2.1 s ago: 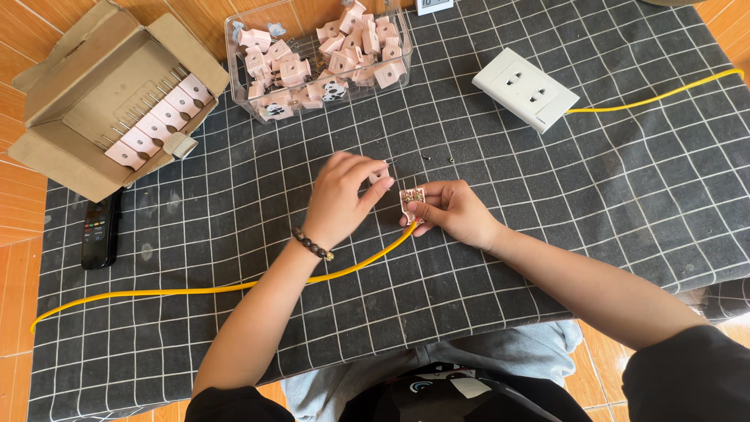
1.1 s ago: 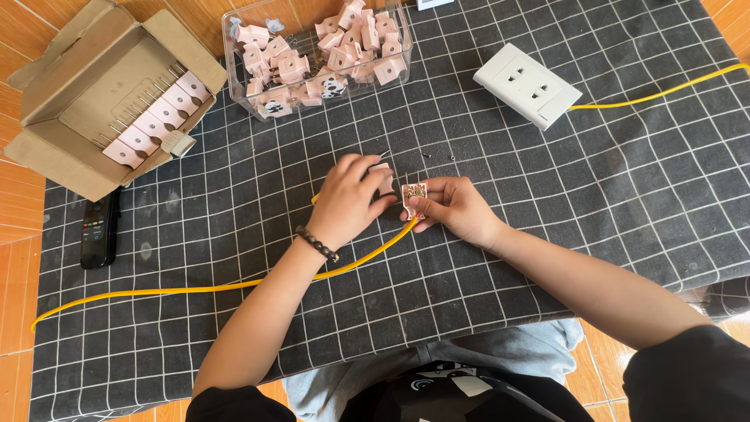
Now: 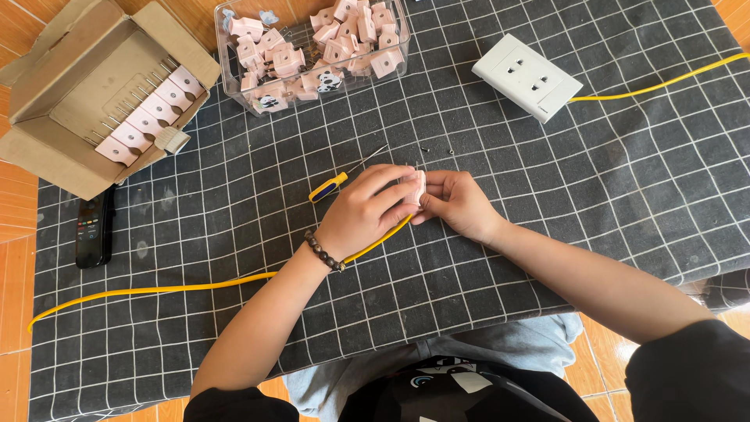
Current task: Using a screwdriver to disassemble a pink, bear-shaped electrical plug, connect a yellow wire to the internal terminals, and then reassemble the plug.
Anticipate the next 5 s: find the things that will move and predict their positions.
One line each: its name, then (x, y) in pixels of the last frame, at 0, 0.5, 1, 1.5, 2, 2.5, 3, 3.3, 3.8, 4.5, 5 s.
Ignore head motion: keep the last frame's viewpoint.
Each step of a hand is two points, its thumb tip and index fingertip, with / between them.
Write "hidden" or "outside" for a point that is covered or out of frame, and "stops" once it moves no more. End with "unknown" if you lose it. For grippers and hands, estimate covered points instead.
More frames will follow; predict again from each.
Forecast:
pink plug body with prongs: (420, 190) (419, 188) (422, 186) (414, 192) (406, 211) (397, 198) (396, 200) (396, 200) (395, 201) (398, 202) (402, 200)
pink bear-shaped plug cover: (412, 188) (412, 187) (417, 186) (414, 196) (407, 214) (397, 199) stops
yellow wire: (229, 282) (227, 281) (227, 281) (227, 282) (226, 291) (220, 293) stops
small metal screw: (425, 150) (425, 150) (425, 150) (425, 150) (425, 150) (425, 150) hidden hidden hidden (408, 195) (400, 205)
left hand: (417, 203)/(423, 185) (413, 203)/(420, 184) (417, 210)/(422, 188) (397, 188)/(386, 177) (419, 208)/(404, 235) (398, 179)/(399, 217) (405, 178)/(399, 217) (406, 180)/(399, 218) (407, 181)/(401, 219) (403, 177)/(403, 219) (400, 177)/(397, 218)
right hand: (412, 196)/(402, 182) (417, 197)/(399, 183) (411, 202)/(401, 182) (404, 210)/(399, 185) (408, 232)/(400, 174) (411, 203)/(402, 179) (431, 179)/(415, 164) (438, 176)/(428, 171) (428, 173)/(427, 169) (414, 197)/(409, 199) (408, 207)/(404, 202)

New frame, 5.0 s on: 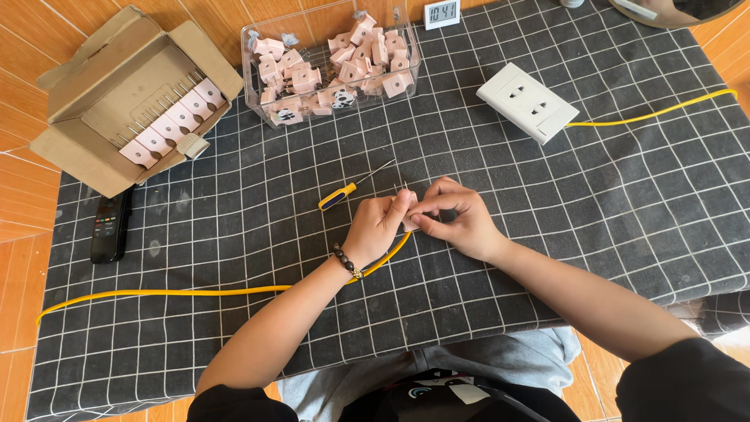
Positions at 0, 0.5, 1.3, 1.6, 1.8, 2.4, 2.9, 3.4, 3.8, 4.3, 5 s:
small metal screw: (408, 215) (417, 207) (415, 284) (419, 250) (432, 252) (418, 236) (413, 240) (417, 221) (422, 204) (413, 215) hidden
left hand: (408, 189)/(403, 228) (409, 192)/(407, 229) (394, 181)/(395, 218) (394, 183)/(400, 214) (394, 183)/(399, 217) (399, 185)/(397, 220) (401, 186)/(403, 217) (399, 188)/(406, 212) (412, 185)/(415, 220) (414, 192)/(409, 227) (417, 199)/(410, 231)
right hand: (415, 217)/(411, 212) (419, 207)/(419, 204) (419, 286)/(409, 282) (418, 249)/(420, 244) (434, 258)/(431, 245) (429, 242)/(428, 234) (418, 247)/(415, 234) (422, 236)/(418, 236) (429, 207)/(426, 201) (414, 218)/(416, 209) (415, 218)/(412, 202)

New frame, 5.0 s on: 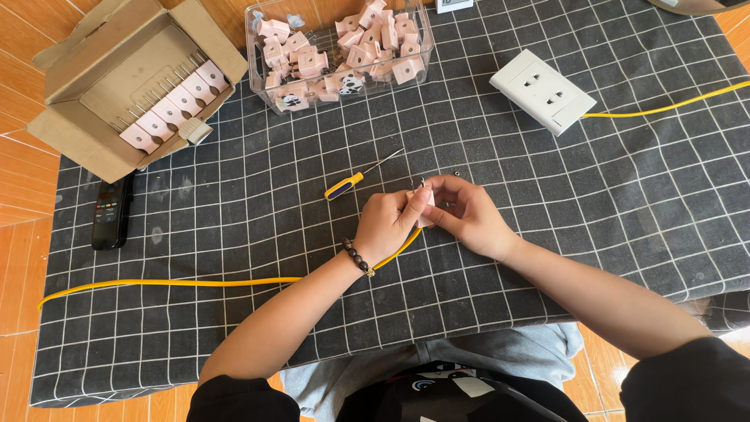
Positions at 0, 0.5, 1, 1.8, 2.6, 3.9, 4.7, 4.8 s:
pink plug body with prongs: (424, 205) (425, 205) (423, 205) (426, 210) (419, 203) (426, 217) (462, 154) (465, 148)
pink bear-shaped plug cover: (424, 205) (425, 205) (422, 205) (424, 210) (418, 205) (424, 218) (462, 156) (465, 151)
yellow wire: (238, 282) (238, 282) (242, 281) (242, 276) (240, 277) (235, 279) (248, 255) (246, 255)
yellow and blue screwdriver: (357, 177) (357, 177) (357, 177) (357, 177) (357, 177) (357, 177) (357, 170) (359, 160)
left hand: (427, 189)/(417, 222) (429, 191)/(415, 224) (416, 183)/(414, 221) (424, 193)/(410, 219) (416, 184)/(411, 214) (422, 195)/(412, 224) (347, 187)/(354, 167) (350, 171)/(358, 159)
right hand: (423, 208)/(421, 192) (424, 211)/(419, 196) (417, 213)/(415, 194) (417, 215)/(414, 217) (466, 178)/(464, 168) (425, 211)/(422, 216) (451, 165)/(459, 161) (455, 157)/(460, 153)

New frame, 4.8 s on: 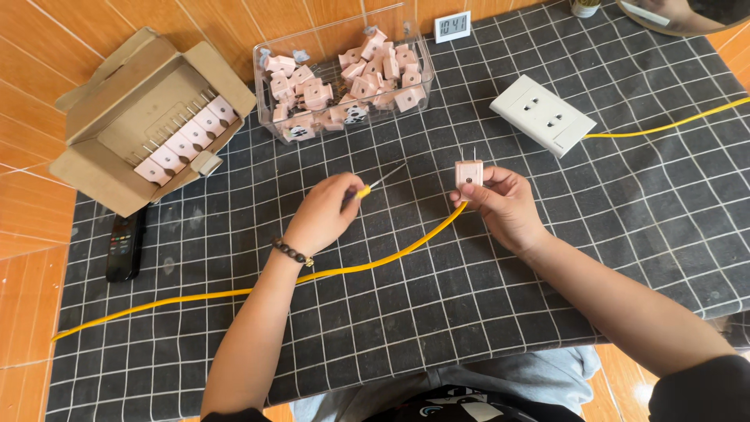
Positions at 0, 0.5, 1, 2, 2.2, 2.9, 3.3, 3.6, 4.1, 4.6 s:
pink plug body with prongs: (469, 177) (471, 175) (467, 179) (459, 185) stops
pink bear-shaped plug cover: (469, 179) (471, 177) (466, 181) (455, 188) stops
yellow and blue screwdriver: (364, 191) (405, 205) (415, 209) (411, 213) (414, 212) (411, 214) (411, 213) (414, 214) (394, 219) (391, 216)
small metal screw: hidden (468, 177) (463, 181) (454, 189) stops
left hand: (356, 202)/(363, 189) (401, 216)/(409, 202) (406, 219)/(418, 214) (422, 224)/(412, 192) (421, 225)/(431, 207) (420, 223)/(416, 190) (411, 218)/(412, 191) (416, 222)/(415, 196) (407, 219)/(418, 205) (410, 210)/(408, 199)
right hand: (459, 186)/(464, 182) (461, 185)/(466, 179) (457, 190)/(464, 183) (447, 195)/(460, 185) stops

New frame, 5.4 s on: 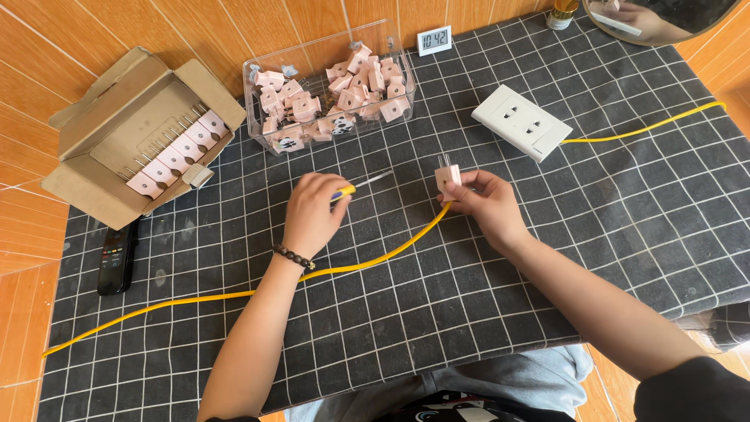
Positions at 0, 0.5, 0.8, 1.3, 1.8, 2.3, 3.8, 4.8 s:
pink plug body with prongs: (449, 179) (461, 186) (444, 212) (422, 229) (405, 215) (391, 209) (398, 203) (399, 204)
pink bear-shaped plug cover: (444, 182) (456, 186) (442, 212) (424, 230) (407, 216) (394, 210) (398, 206) (399, 206)
yellow wire: (252, 293) (262, 297) (256, 309) (247, 337) (243, 334) (228, 290) (230, 285) (230, 284)
white power socket with yellow cord: (521, 122) (521, 122) (521, 122) (521, 122) (508, 140) (418, 208) stops
left hand: (348, 196)/(348, 186) (454, 288)/(464, 285) (428, 253)/(432, 223) (417, 248)/(412, 229) (403, 228)/(399, 211) (390, 212)/(387, 192) (407, 237)/(396, 187) (408, 234)/(390, 176)
right hand: (442, 183)/(447, 182) (466, 182)/(449, 150) (444, 212)/(431, 198) (518, 144)/(518, 122) (512, 158)/(515, 147) (436, 241)/(428, 220) (440, 221)/(429, 178) (439, 222)/(430, 170)

